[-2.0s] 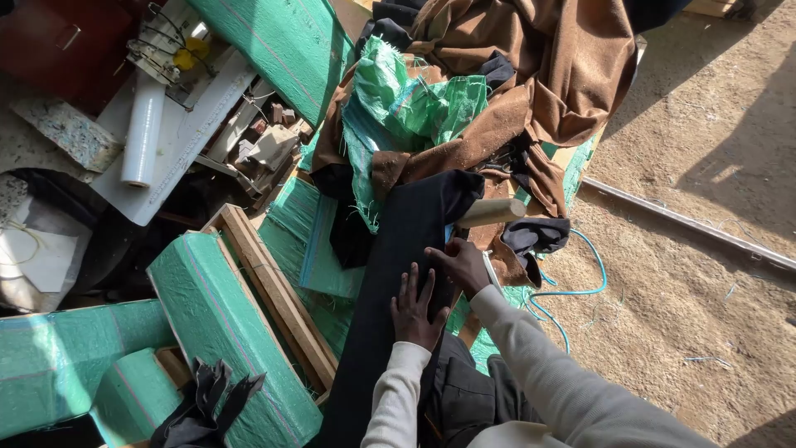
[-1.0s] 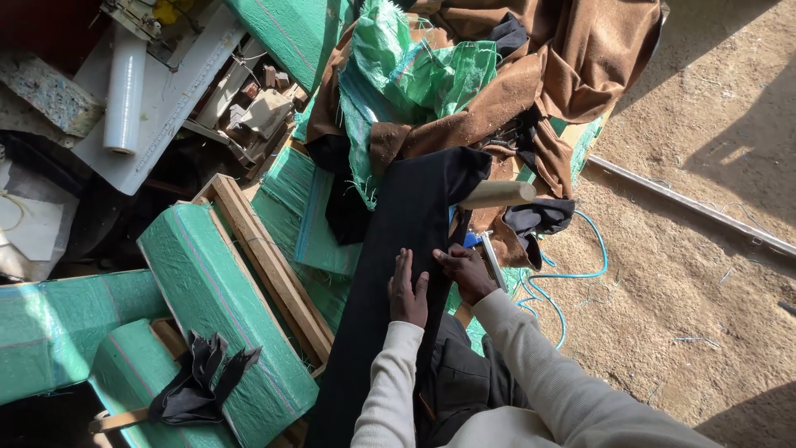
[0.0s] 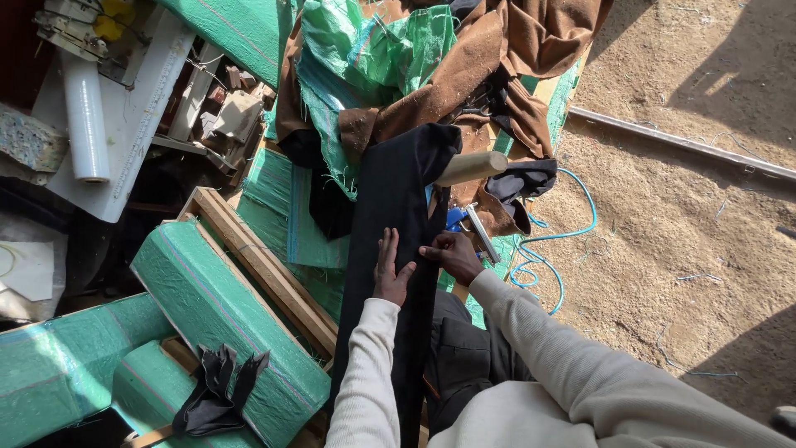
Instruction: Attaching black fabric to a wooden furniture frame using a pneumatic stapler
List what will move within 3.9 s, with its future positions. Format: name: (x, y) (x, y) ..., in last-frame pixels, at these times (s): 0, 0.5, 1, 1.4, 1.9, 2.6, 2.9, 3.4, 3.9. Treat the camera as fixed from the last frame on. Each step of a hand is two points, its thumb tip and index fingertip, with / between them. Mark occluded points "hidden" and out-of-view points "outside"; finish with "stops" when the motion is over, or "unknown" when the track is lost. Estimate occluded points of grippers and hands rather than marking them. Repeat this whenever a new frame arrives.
left hand: (413, 262)/(394, 229) (412, 264)/(395, 227) (406, 264)/(394, 230) (415, 258)/(396, 231) (421, 254)/(386, 235) (422, 272)/(428, 252) stops
right hand: (421, 250)/(432, 257) (410, 263)/(432, 269) (412, 264)/(426, 276) (416, 263)/(419, 265) (419, 258)/(422, 255) (420, 261)/(422, 255) (424, 257)/(427, 251) (420, 256)/(426, 252) (457, 248)/(469, 242)

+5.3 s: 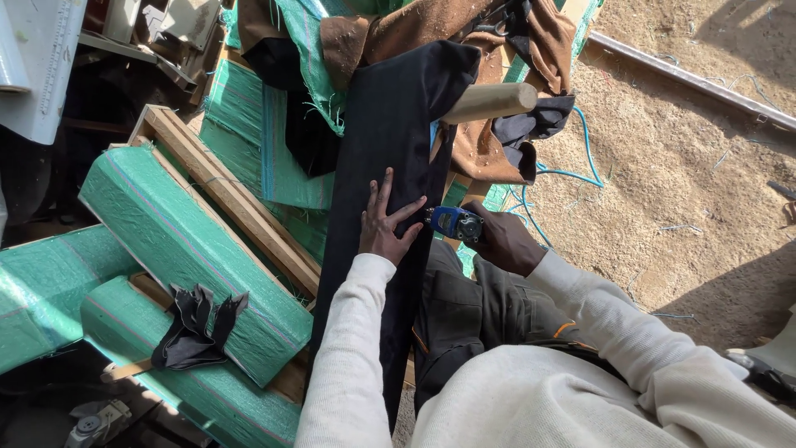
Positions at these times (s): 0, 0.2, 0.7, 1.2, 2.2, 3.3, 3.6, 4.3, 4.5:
blue pneumatic stapler: (454, 224) (451, 224) (450, 222) (449, 225) (452, 222) (464, 235) (454, 232) (457, 238) (455, 243)
left hand: (422, 225)/(429, 199) (422, 226)/(428, 199) (422, 225)/(429, 200) (421, 225)/(429, 198) (420, 225)/(428, 199) (417, 230)/(384, 185) (418, 232)/(381, 185) (417, 241)/(383, 190) (418, 243)/(383, 189)
right hand: (468, 242)/(463, 214) (465, 242)/(459, 213) (464, 240)/(460, 213) (460, 240)/(458, 215) (463, 235)/(460, 214) (476, 251)/(471, 226) (466, 247)/(458, 222) (466, 252)/(462, 231) (463, 257)/(458, 232)

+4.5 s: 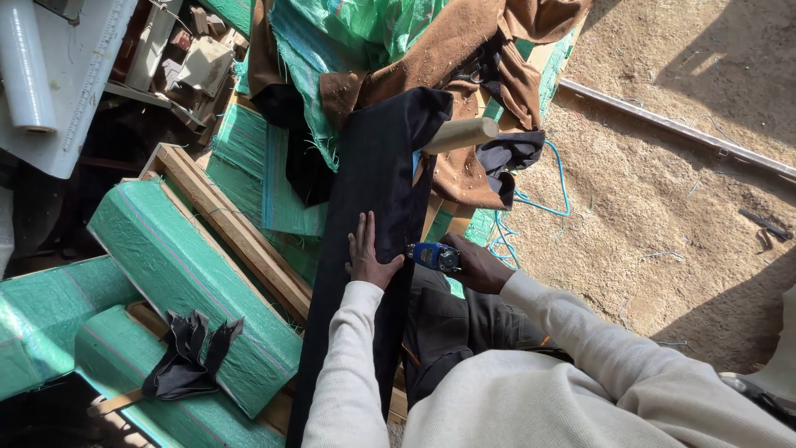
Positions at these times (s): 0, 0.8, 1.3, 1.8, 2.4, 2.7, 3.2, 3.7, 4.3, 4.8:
blue pneumatic stapler: (437, 258) (429, 252) (430, 263) (425, 263) (433, 278) (426, 266) (429, 268) (441, 257) (435, 264) (435, 262)
left hand: (404, 260)/(371, 211) (403, 263)/(370, 212) (401, 267)/(367, 218) (400, 266)/(367, 217) (399, 271)/(364, 223) (399, 271)/(364, 222) (397, 265)/(364, 223) (382, 243)/(356, 225) (399, 247)/(360, 224) (404, 261)/(362, 225)
right hand: (445, 271)/(439, 248) (440, 265)/(435, 244) (438, 276)/(434, 254) (436, 278)/(434, 259) (442, 288)/(438, 268) (437, 278)/(433, 260) (437, 279)/(435, 261) (448, 267)/(448, 252) (444, 276)/(442, 258) (444, 274)/(439, 255)

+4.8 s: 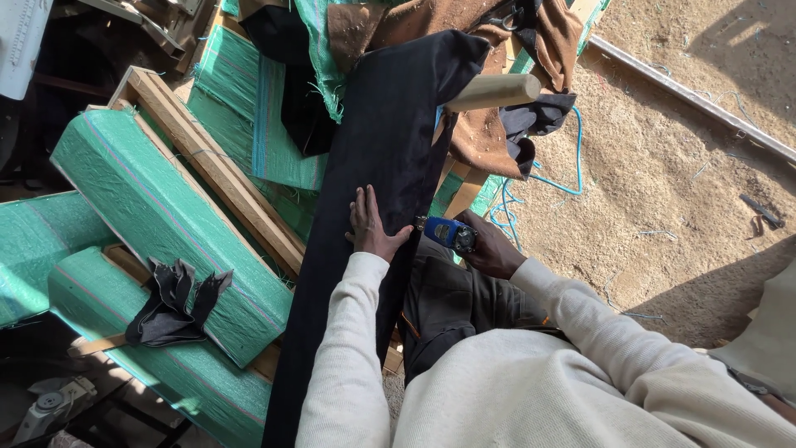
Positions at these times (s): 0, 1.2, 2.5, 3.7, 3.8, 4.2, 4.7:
blue pneumatic stapler: (449, 234) (443, 237) (436, 241) (433, 247) (434, 246) (453, 251) (463, 249)
left hand: (413, 228)/(370, 186) (409, 235)/(368, 185) (398, 239)/(371, 191) (398, 241)/(371, 190) (397, 241)/(369, 189) (401, 239)/(366, 189) (408, 219)/(366, 197)
right hand: (457, 247)/(454, 227) (448, 249)/(450, 227) (439, 251)/(445, 237) (435, 257)/(441, 241) (436, 256)/(440, 240) (458, 265)/(462, 243) (470, 266)/(472, 244)

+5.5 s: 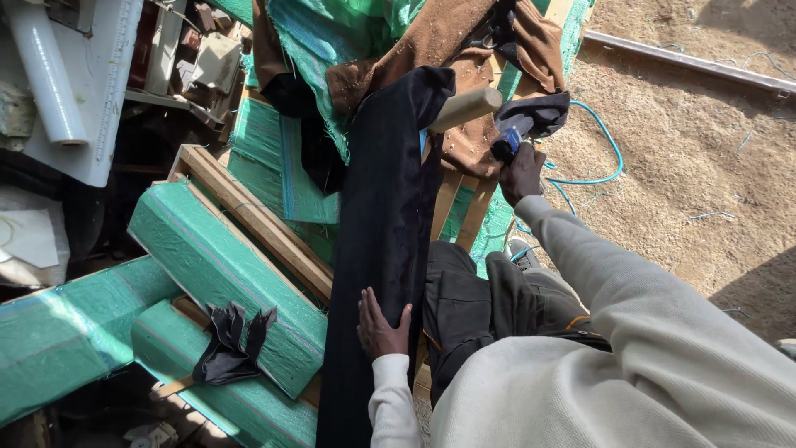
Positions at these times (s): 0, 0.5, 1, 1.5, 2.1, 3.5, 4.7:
wooden frame covered in black fabric: (377, 268) (377, 268) (377, 268) (377, 268) (377, 268) (410, 284) (415, 272)
blue pneumatic stapler: (511, 139) (497, 146) (499, 141) (493, 145) (495, 150) (499, 171) (499, 171)
left hand: (410, 307)/(368, 288) (395, 383)/(355, 385) (385, 418)/(352, 432) (397, 405)/(353, 416) (395, 397)/(356, 409) (338, 231)/(339, 239) (376, 225)/(375, 205)
right hand: (506, 168)/(516, 155) (489, 177)/(496, 143) (495, 169)/(502, 138) (480, 178)/(493, 142) (497, 170)/(497, 147) (380, 225)/(389, 223) (415, 259)/(432, 259)

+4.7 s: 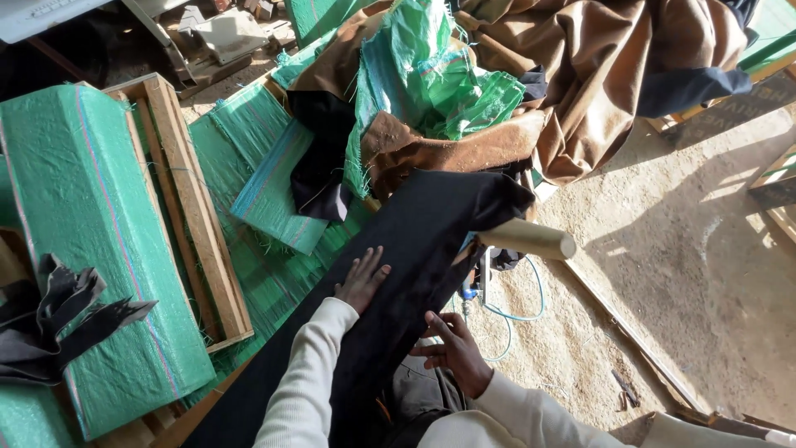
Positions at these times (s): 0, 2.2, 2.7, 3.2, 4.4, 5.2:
wooden frame covered in black fabric: (361, 330) (410, 212) (376, 272) (323, 367) outside outside
blue pneumatic stapler: (476, 281) (490, 352) (481, 394) (444, 343) hidden (323, 387)
right hand: (429, 315)/(433, 322) (473, 358)/(488, 352) (478, 395)/(484, 401) (441, 341)/(441, 338) unknown

